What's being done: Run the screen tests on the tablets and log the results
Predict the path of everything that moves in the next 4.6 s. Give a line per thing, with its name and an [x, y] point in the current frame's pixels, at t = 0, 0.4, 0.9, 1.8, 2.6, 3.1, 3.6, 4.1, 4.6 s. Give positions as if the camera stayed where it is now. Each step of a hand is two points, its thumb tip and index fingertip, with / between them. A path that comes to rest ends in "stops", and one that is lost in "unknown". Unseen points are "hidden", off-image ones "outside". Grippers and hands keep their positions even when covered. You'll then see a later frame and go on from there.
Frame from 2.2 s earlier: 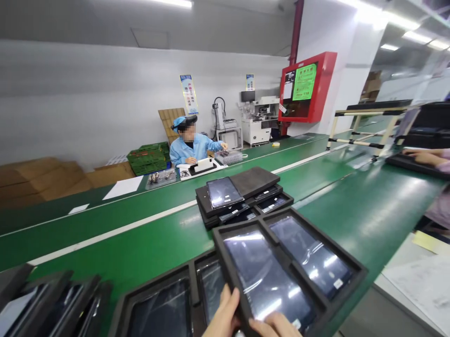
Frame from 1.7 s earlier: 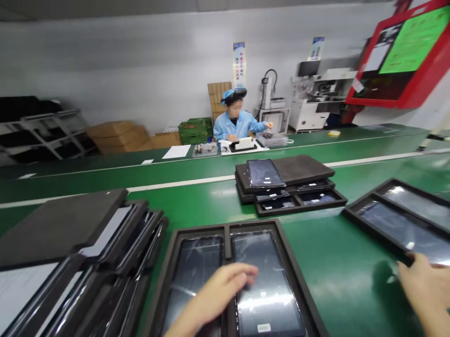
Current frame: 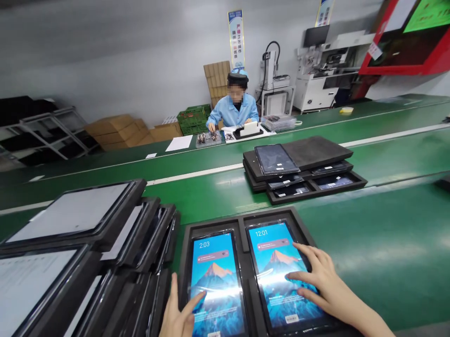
left hand: [190, 309]/[201, 293] [192, 267]/[183, 251] [191, 290]/[187, 270] [198, 293]/[198, 273] [187, 297]/[179, 271] [194, 289]/[185, 267] [197, 295]/[206, 277] [201, 284]/[209, 277] [234, 247]/[233, 248]
right hand: [295, 281]/[288, 274] [287, 237]/[282, 227] [295, 273]/[286, 274] [293, 271]/[282, 257] [300, 272]/[291, 280] [291, 279]/[278, 284] [283, 276]/[274, 271] [283, 276]/[278, 271] [280, 240]/[274, 227]

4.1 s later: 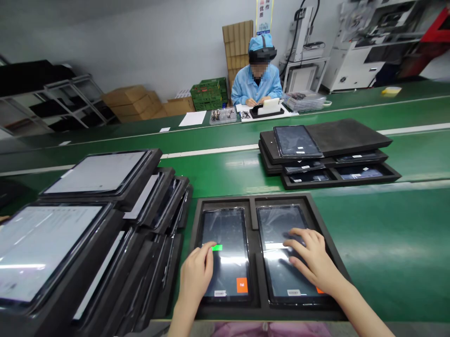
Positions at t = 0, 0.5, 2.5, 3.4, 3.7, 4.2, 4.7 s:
left hand: [209, 250]/[216, 245] [242, 222]/[241, 223] [230, 206]/[224, 202] [243, 221]/[243, 207] [244, 220]/[242, 210] [245, 219]/[244, 210] [234, 241]/[235, 205]
right hand: [289, 254]/[283, 249] [288, 222]/[284, 209] [280, 210]/[284, 192] [320, 235]/[305, 225] [319, 237]/[306, 221] [321, 235]/[305, 220] [312, 234]/[304, 232]

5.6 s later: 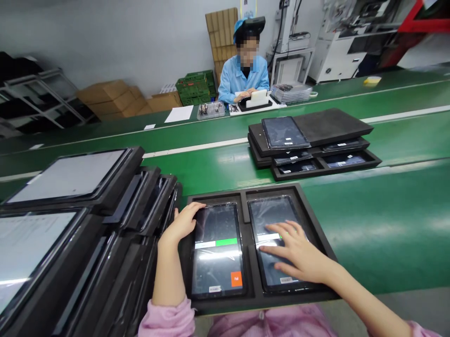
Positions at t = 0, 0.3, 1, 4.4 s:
stack of foam trays with large tablets: [84, 243] [84, 243] [84, 243] [223, 179]
large tablet on foam tray: [68, 176] [68, 176] [68, 176] [201, 168]
left hand: [189, 221]/[206, 208] [219, 212]/[217, 206] [224, 216]/[229, 204] unknown
right hand: [275, 260]/[262, 249] [287, 236]/[277, 232] [307, 223]/[291, 207] [249, 173]/[254, 175]

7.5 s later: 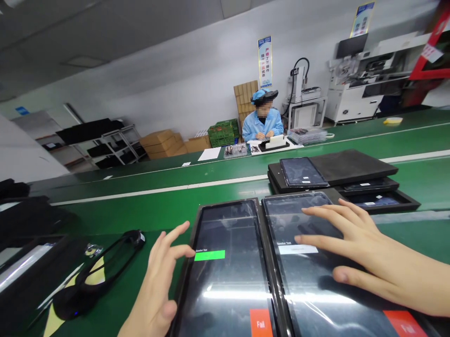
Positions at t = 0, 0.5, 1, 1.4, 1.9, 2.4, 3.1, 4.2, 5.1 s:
left hand: [177, 306]/[196, 258] [252, 228]/[236, 226] [253, 234]/[241, 228] [235, 203]/[239, 208] [256, 186]/[251, 202] [257, 193]/[255, 201] [240, 209]/[252, 189] [259, 229]/[260, 230] [258, 220]/[257, 227]
right hand: [325, 267]/[299, 242] [319, 187]/[298, 192] [325, 185]/[310, 208] [324, 182]/[308, 201] [312, 189]/[330, 203] [310, 173]/[320, 184] [322, 194]/[306, 203] [346, 227]/[338, 224] [344, 224]/[332, 214]

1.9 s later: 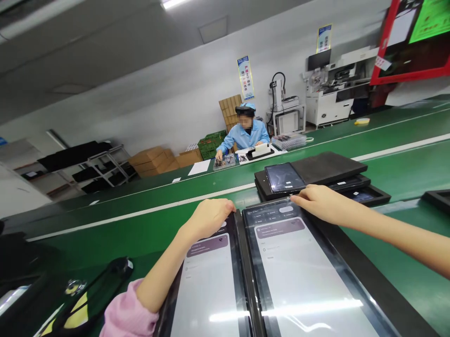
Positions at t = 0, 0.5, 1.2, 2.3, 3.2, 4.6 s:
left hand: [233, 200]/[234, 215] [235, 207]/[238, 214] [221, 224]/[233, 203] [238, 244]/[242, 243] [237, 234]/[239, 241] [184, 257]/[203, 221]
right hand: [289, 196]/[305, 209] [286, 182]/[294, 191] [292, 202]/[283, 211] [317, 232]/[315, 228] [317, 228]/[310, 219] [308, 246]/[298, 242]

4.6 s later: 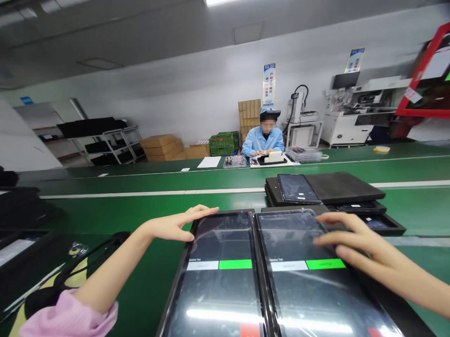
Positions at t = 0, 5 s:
large tablet on foam tray: [313, 273] outside
left hand: [199, 240]/[219, 210] [235, 233]/[238, 220]
right hand: [330, 253]/[315, 249] [433, 271]/[449, 290]

